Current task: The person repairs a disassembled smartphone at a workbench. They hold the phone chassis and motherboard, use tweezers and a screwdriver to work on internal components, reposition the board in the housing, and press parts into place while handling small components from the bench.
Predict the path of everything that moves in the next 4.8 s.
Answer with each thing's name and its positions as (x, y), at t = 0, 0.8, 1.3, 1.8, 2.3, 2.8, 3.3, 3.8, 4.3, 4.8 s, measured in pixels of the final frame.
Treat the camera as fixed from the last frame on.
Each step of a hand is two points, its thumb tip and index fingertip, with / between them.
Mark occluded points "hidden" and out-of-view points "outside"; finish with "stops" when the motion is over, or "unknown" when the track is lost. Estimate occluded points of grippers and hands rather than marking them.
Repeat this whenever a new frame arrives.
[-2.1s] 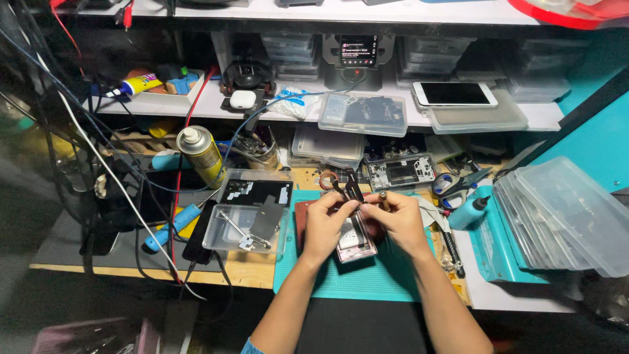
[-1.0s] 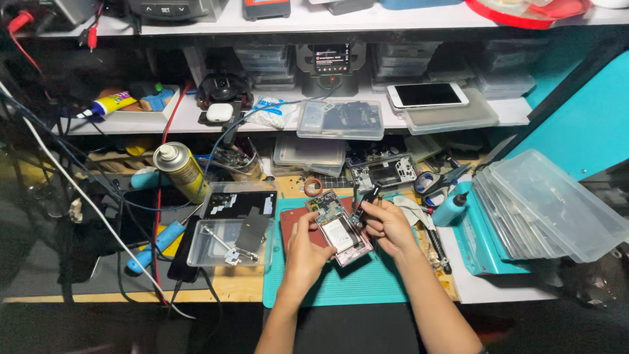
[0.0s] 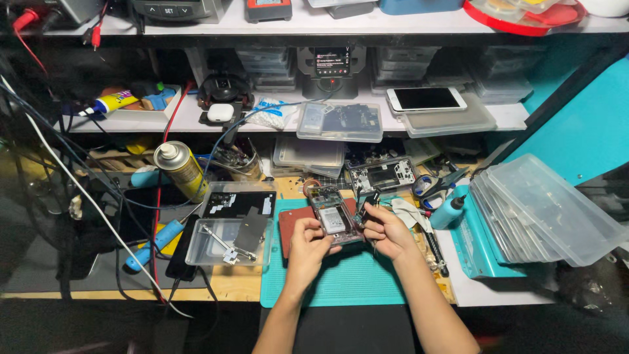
opened pink smartphone chassis: (333, 216) (335, 197) (337, 194) (338, 194) (338, 195) (335, 195) (335, 196) (336, 195) (336, 193) (328, 189)
black flex cable assembly: (368, 206) (366, 195) (341, 205) (341, 208) (338, 208) (338, 213) (341, 215) (336, 206) (337, 206) (332, 202)
brass precision screwdriver: (376, 200) (386, 196) (358, 205) (354, 208) (354, 210) (358, 217) (357, 218) (365, 215) (367, 215) (361, 213)
left hand: (331, 236)/(320, 223) (325, 226)/(331, 200) (330, 227)/(335, 195) (331, 227)/(338, 198) (331, 226)/(338, 199) (329, 226)/(337, 199) (329, 225)/(336, 198) stops
right hand: (370, 204)/(373, 209) (370, 202)/(372, 205) (350, 214)/(350, 214) (347, 218)/(343, 215) (344, 221)/(340, 216) (346, 227)/(342, 212) (346, 227)/(342, 211) (346, 226)/(366, 217) (347, 227)/(352, 217) (346, 223)/(347, 217)

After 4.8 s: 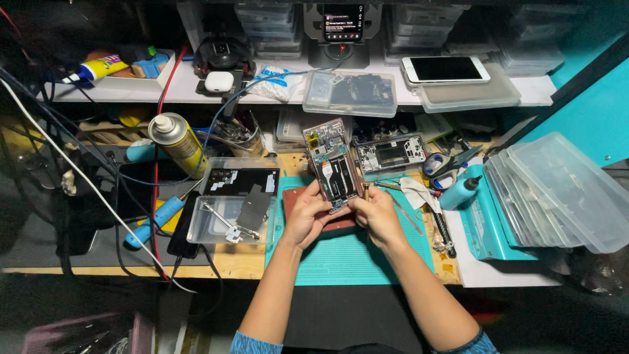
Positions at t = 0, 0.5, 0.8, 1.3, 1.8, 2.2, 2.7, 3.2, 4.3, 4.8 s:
right hand: (351, 201)/(352, 196) (349, 201)/(351, 196) (348, 200)/(349, 193) (349, 201)/(349, 195) (347, 203)/(350, 198) (342, 199)/(344, 187) (339, 199)/(341, 185) (339, 200)/(341, 187) stops

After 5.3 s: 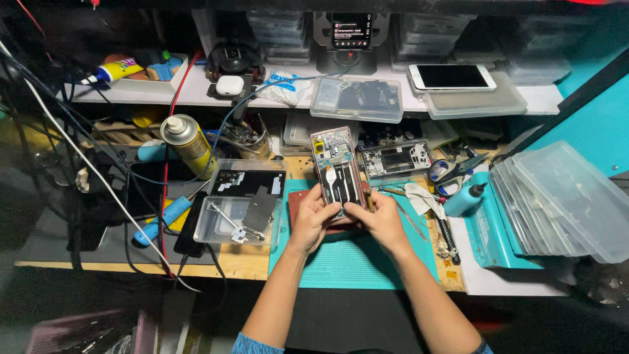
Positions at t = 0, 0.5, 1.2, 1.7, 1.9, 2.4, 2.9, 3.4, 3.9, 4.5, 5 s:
opened pink smartphone chassis: (338, 173) (363, 191) (361, 193) (361, 195) (361, 196) (359, 197) (350, 194) (334, 185) (333, 191) stops
black flex cable assembly: (340, 186) (359, 207) (359, 209) (359, 212) (359, 212) (358, 212) (351, 208) (338, 199) (337, 205) stops
brass precision screwdriver: (370, 198) (393, 182) (390, 184) (389, 185) (388, 184) (386, 186) (381, 186) (372, 188) (373, 193) (375, 195) (378, 195)
left hand: (339, 203)/(340, 180) (352, 219)/(357, 196) (349, 221)/(355, 198) (351, 226)/(354, 200) (352, 226)/(355, 201) (352, 226)/(354, 200) (348, 224)/(347, 198) (324, 199)/(323, 179) (318, 191)/(322, 186) (319, 189)/(323, 186) (323, 190)/(326, 181)
right hand: (348, 206)/(348, 201) (369, 192)/(368, 180) (365, 193)/(366, 185) (366, 194)/(363, 185) (363, 192)/(364, 186) (365, 191)/(361, 185) (362, 188)/(361, 192) (356, 191)/(347, 188) (356, 196)/(348, 195) stops

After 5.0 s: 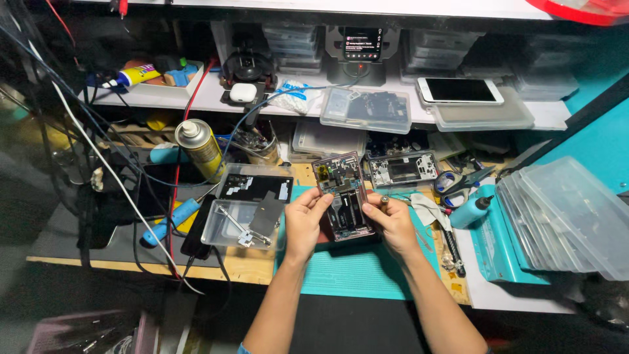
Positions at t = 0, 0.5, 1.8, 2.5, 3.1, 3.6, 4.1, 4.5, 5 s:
opened pink smartphone chassis: (344, 197) (345, 198) (346, 200) (340, 218) (341, 218) (346, 211) (344, 212) (327, 216) (342, 216)
black flex cable assembly: (348, 210) (349, 213) (349, 213) (339, 233) hidden hidden (333, 214) (329, 214) (322, 216)
brass precision screwdriver: (384, 204) (388, 206) (387, 205) (386, 199) (390, 203) (391, 206) (396, 206) (382, 186) (352, 199)
left hand: (330, 197)/(332, 188) (332, 201)/(335, 192) (343, 193)/(335, 177) (341, 190)/(341, 183) (358, 204)/(348, 183) (355, 231)/(352, 181) (356, 236)/(349, 188) (323, 215)/(313, 191) (262, 206)/(260, 196)
right hand: (366, 207)/(358, 202) (368, 209)/(360, 203) (369, 208)/(360, 204) (374, 200)/(359, 192) (370, 209)/(372, 206) (374, 214)/(383, 212) (379, 205)/(386, 202) (379, 181)/(362, 197) (341, 194)/(329, 198)

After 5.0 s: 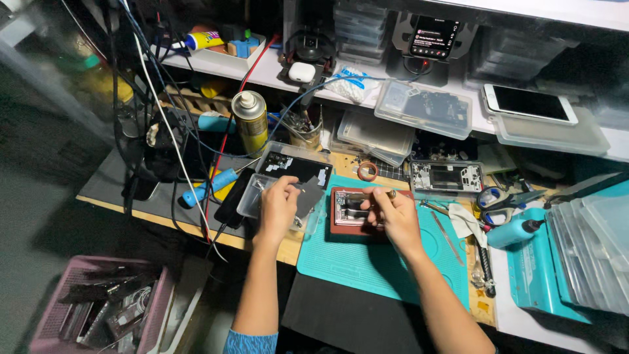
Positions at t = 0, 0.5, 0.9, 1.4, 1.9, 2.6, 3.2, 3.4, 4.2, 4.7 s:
brass precision screwdriver: (389, 198) (339, 199) (333, 200) (376, 189) (432, 201) stops
black charging coil with metal bracket: (307, 199) (276, 183) stops
left hand: (296, 189)/(296, 178) (268, 181)/(263, 170) (282, 183)/(283, 173) (321, 190)/(322, 179) (402, 213)/(403, 197) (397, 207)/(395, 201) (392, 207)/(393, 204) stops
right hand: (379, 190)/(365, 193) (331, 202)/(326, 198) (325, 203)/(322, 202) (376, 185)/(365, 190) (437, 199)/(425, 197) stops

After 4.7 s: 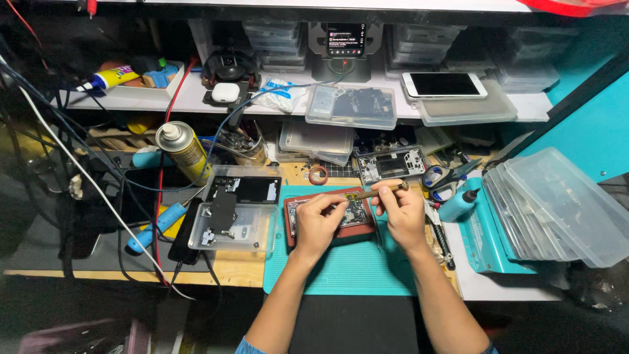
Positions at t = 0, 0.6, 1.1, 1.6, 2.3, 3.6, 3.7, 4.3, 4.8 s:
brass precision screwdriver: (378, 191) (377, 191) (375, 189) (368, 182) (398, 184) (363, 185) stops
left hand: (344, 204)/(342, 199) (344, 203)/(342, 199) (303, 201)/(301, 198) (295, 214)/(294, 212) (350, 226)/(352, 213) (348, 226)/(348, 221) (347, 226)/(347, 222) (345, 224)/(350, 217) (345, 225)/(351, 216)
right hand: (382, 188)/(372, 189) (379, 188)/(370, 189) (377, 187)/(369, 186) (360, 183)/(358, 179) (394, 185)/(395, 176) (365, 193)/(361, 164) (363, 192)/(365, 167) (362, 191)/(366, 170) (360, 193)/(357, 166)

